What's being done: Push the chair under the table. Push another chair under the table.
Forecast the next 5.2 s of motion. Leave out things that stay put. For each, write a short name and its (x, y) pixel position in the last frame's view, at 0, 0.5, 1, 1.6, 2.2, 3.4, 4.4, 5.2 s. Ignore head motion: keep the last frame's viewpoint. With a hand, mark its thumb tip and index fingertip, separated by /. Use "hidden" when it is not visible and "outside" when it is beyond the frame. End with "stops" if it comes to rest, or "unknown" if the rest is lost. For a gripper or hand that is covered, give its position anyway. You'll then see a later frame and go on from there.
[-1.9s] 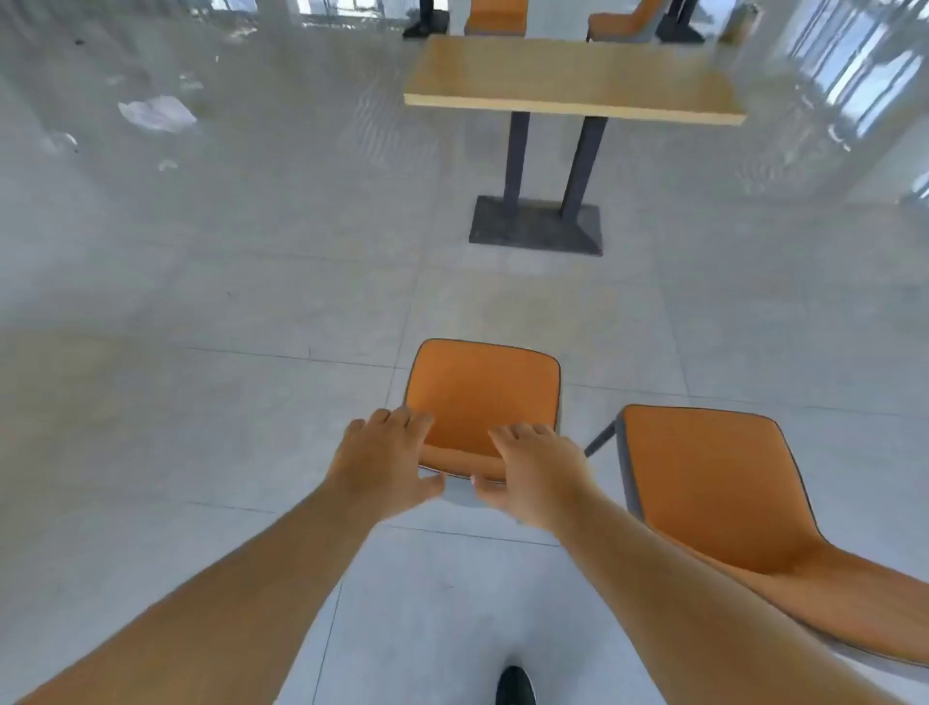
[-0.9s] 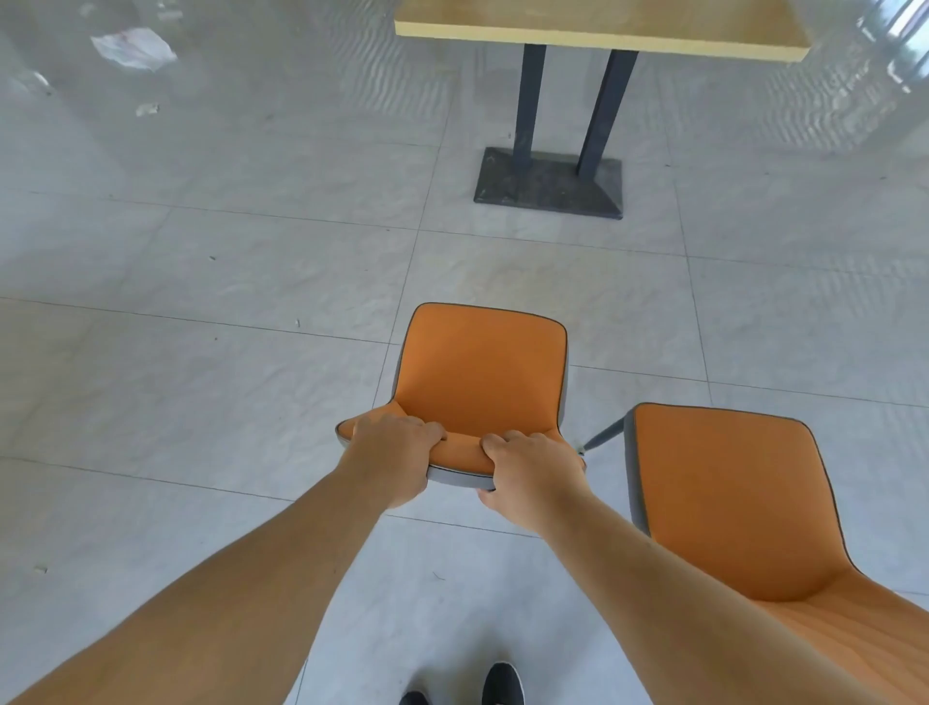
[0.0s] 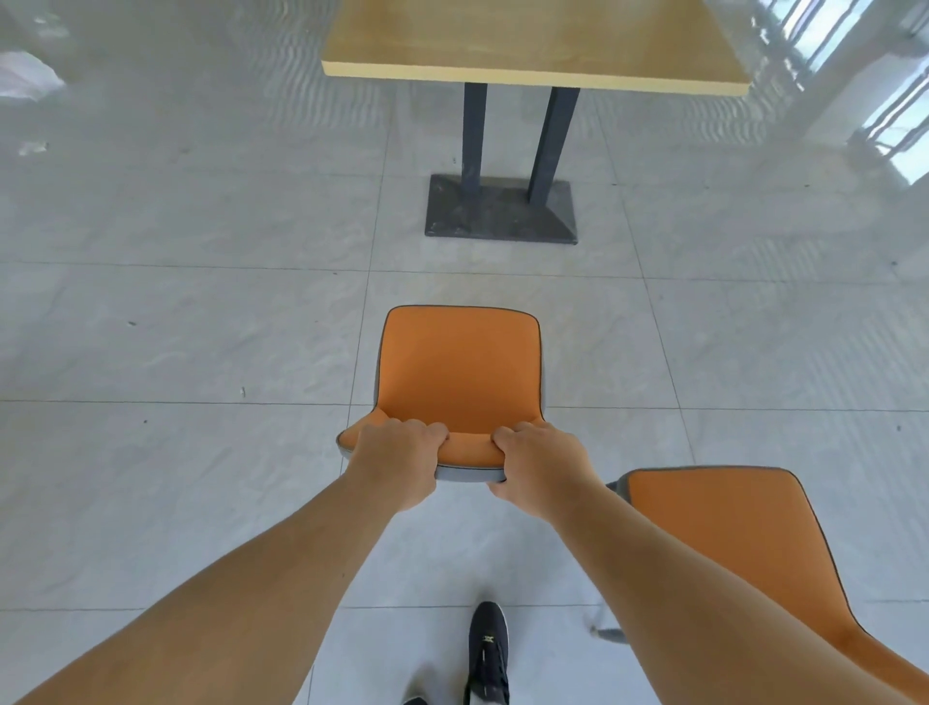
orange chair with grey back: (457, 392) (458, 320) (446, 257) (461, 207) (456, 175) (455, 163) (453, 183) (453, 183)
left hand: (431, 460)/(439, 438) (434, 359)/(441, 347) (428, 270)/(431, 261) (446, 198)/(449, 190) (444, 150)/(448, 143) (448, 137)/(439, 111) (723, 479)/(705, 405) outside
right hand: (486, 473)/(500, 447) (486, 371)/(498, 355) (472, 285)/(486, 271) (485, 206)/(496, 198) (479, 157)/(490, 147) (484, 131)/(498, 114) (777, 501)/(804, 450) outside

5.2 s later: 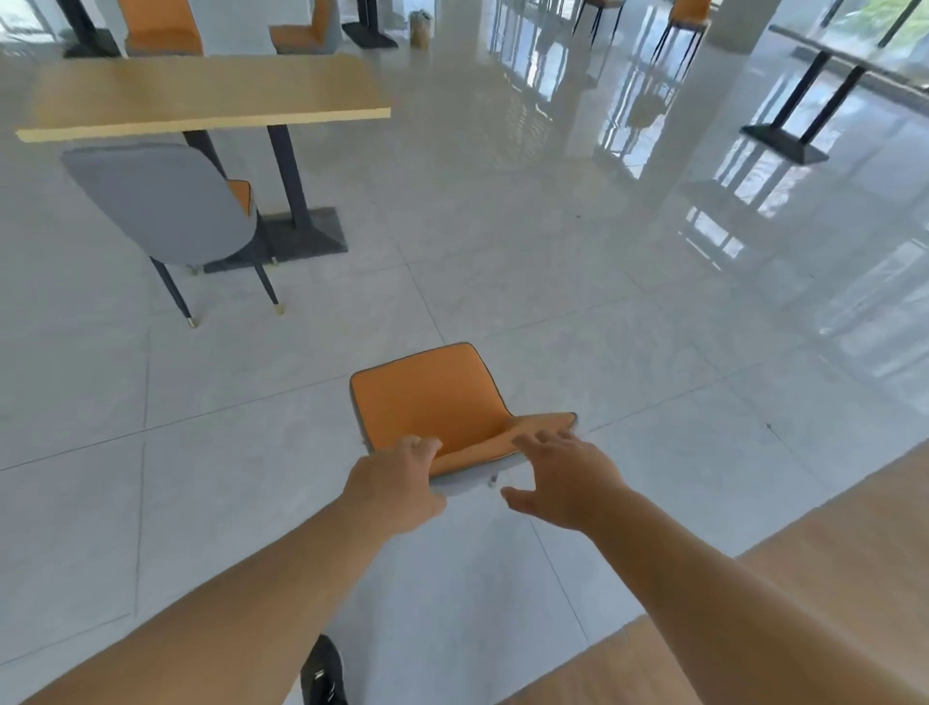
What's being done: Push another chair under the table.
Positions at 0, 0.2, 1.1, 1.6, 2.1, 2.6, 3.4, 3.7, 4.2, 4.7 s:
orange chair with grey back: (443, 414) (443, 414) (461, 417) (432, 375) (399, 321) (371, 278) (334, 213) (324, 190) (301, 157) (297, 137)
left hand: (445, 490)/(437, 434) (491, 493)/(478, 444) (478, 464)/(477, 449) (440, 408)/(439, 397) (402, 343)/(401, 331) (365, 293)/(366, 286) (322, 226)/(321, 219) (313, 203)/(313, 197) (295, 170)/(295, 165) (293, 154)/(293, 149)
right hand: (500, 489)/(516, 448) (531, 486)/(539, 443) (532, 443)/(517, 433) (488, 395)/(478, 385) (446, 330)/(437, 323) (408, 284)/(400, 278) (358, 221)/(354, 218) (348, 200)/(344, 197) (332, 168)/(328, 168) (328, 154)/(325, 153)

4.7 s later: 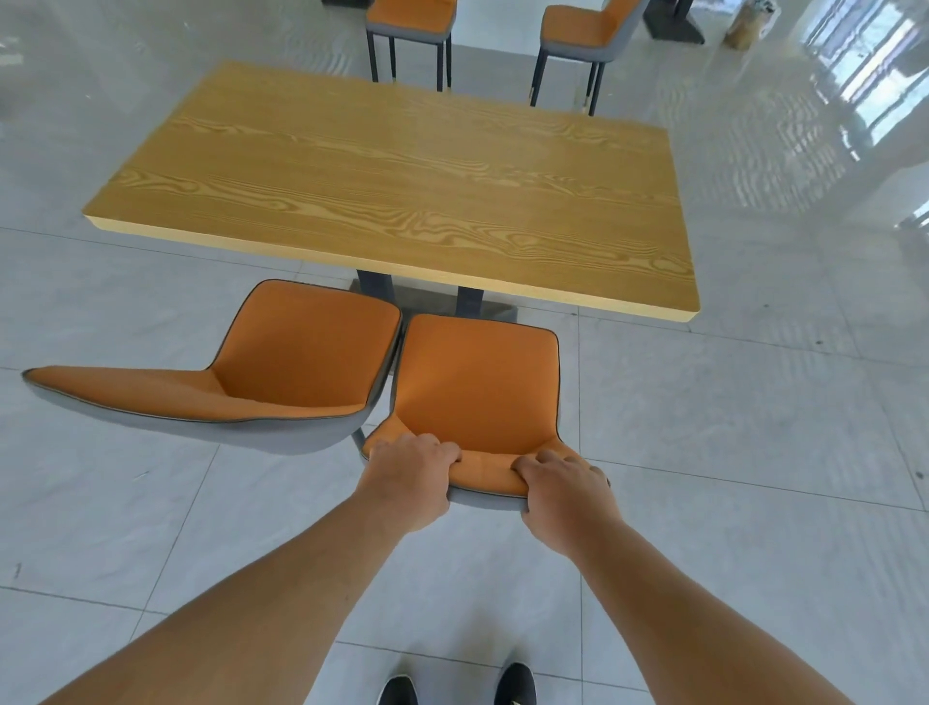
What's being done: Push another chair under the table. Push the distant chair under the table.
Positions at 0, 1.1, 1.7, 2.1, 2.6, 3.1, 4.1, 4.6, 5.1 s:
orange chair with grey back: (478, 410) (504, 400) stops
left hand: (445, 483)/(453, 454) outside outside outside outside outside outside outside outside
right hand: (525, 499)/(519, 477) outside outside outside outside outside outside outside outside

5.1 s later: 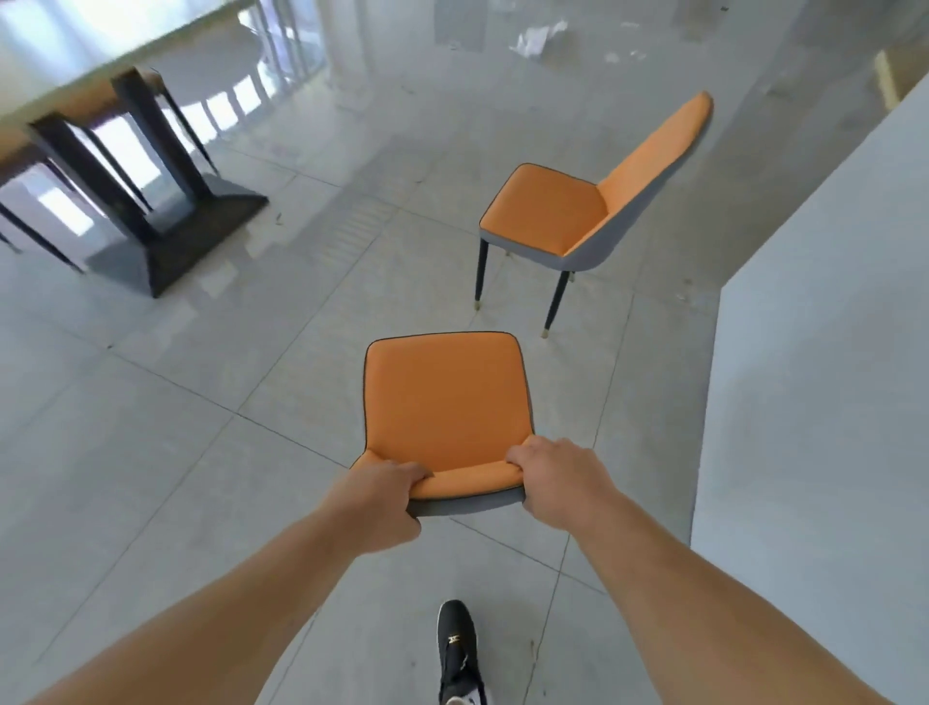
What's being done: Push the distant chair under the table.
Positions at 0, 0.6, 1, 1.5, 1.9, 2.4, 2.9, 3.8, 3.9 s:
orange chair with grey back: (446, 422) (434, 352) (385, 325) (306, 293) (254, 258) (193, 223) (150, 203) (149, 204) (142, 195)
left hand: (402, 516)/(422, 496) (446, 373)/(451, 366) (424, 312)/(426, 304) (312, 253)/(311, 248) (239, 203)/(238, 199) (166, 154)/(165, 150) (104, 130)/(104, 126) (125, 114)/(112, 112) (136, 85)/(121, 87)
right hand: (534, 480)/(516, 469) (531, 328)/(515, 324) (480, 251)/(468, 256) (362, 200)/(353, 205) (289, 157)/(281, 161) (212, 114)/(204, 116) (150, 93)/(144, 95) (149, 97)/(139, 92) (143, 78)/(132, 70)

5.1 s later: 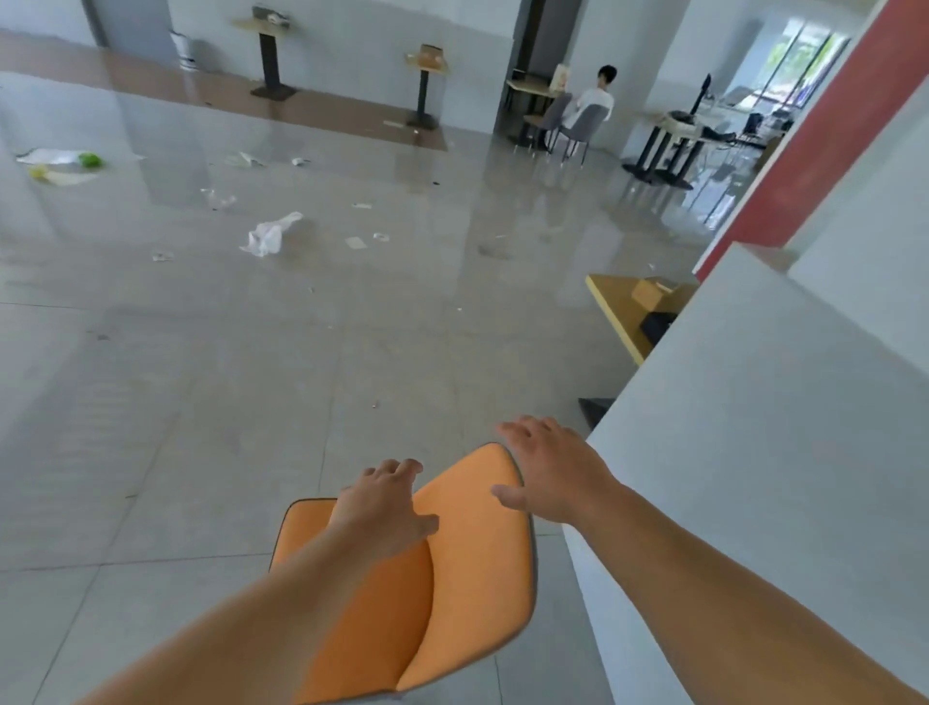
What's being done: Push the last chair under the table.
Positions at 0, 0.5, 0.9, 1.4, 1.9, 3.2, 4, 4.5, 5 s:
orange chair with grey back: (421, 574) (421, 574) (421, 574) (398, 563) (289, 589) outside outside outside outside
left hand: (437, 513)/(420, 459) (506, 443)/(484, 411) (505, 486)/(466, 469) (509, 559)/(481, 536) (378, 605)/(358, 577) outside outside outside outside
right hand: (490, 485)/(502, 421) (529, 432)/(526, 389) (525, 484)/(488, 444) (502, 486)/(483, 491) (388, 518)/(374, 519) outside outside outside outside

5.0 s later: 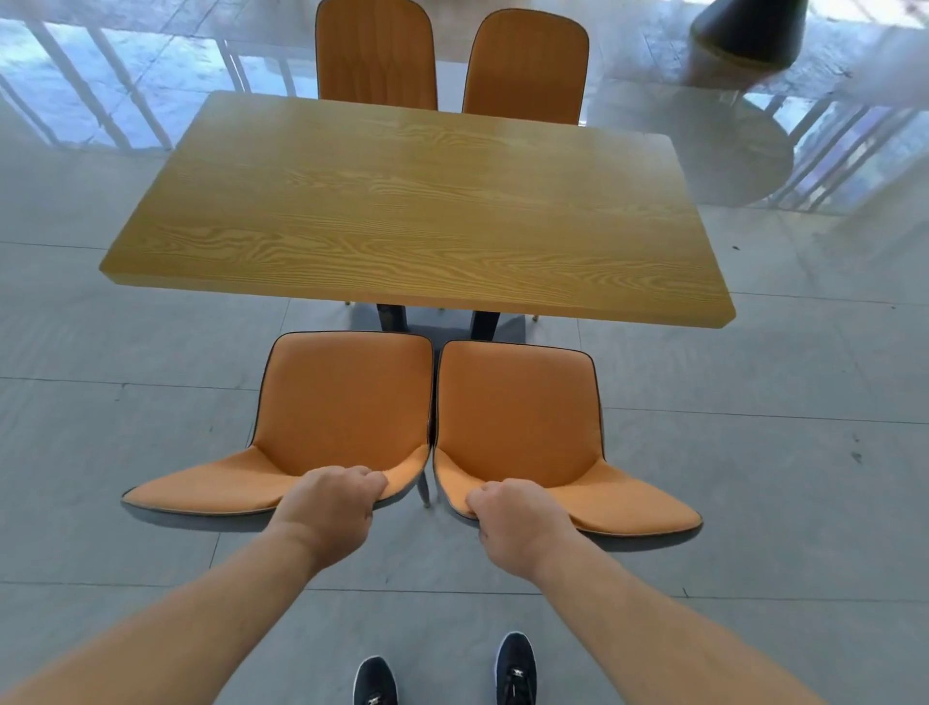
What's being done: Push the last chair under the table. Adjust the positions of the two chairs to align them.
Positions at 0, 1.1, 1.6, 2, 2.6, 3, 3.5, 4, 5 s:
orange chair with grey back: (327, 429) (320, 419) (315, 423) (308, 431) (308, 431) hidden hidden hidden hidden
orange chair with grey back: (530, 443) (520, 436) (524, 441) (552, 446) hidden hidden hidden hidden hidden
left hand: (367, 494)/(371, 505) (367, 481)/(366, 488) (384, 496)/(373, 484) (432, 402)/(380, 348) unknown
right hand: (482, 512)/(484, 517) (475, 508)/(477, 510) (467, 519)/(476, 505) (432, 395)/(453, 350) unknown

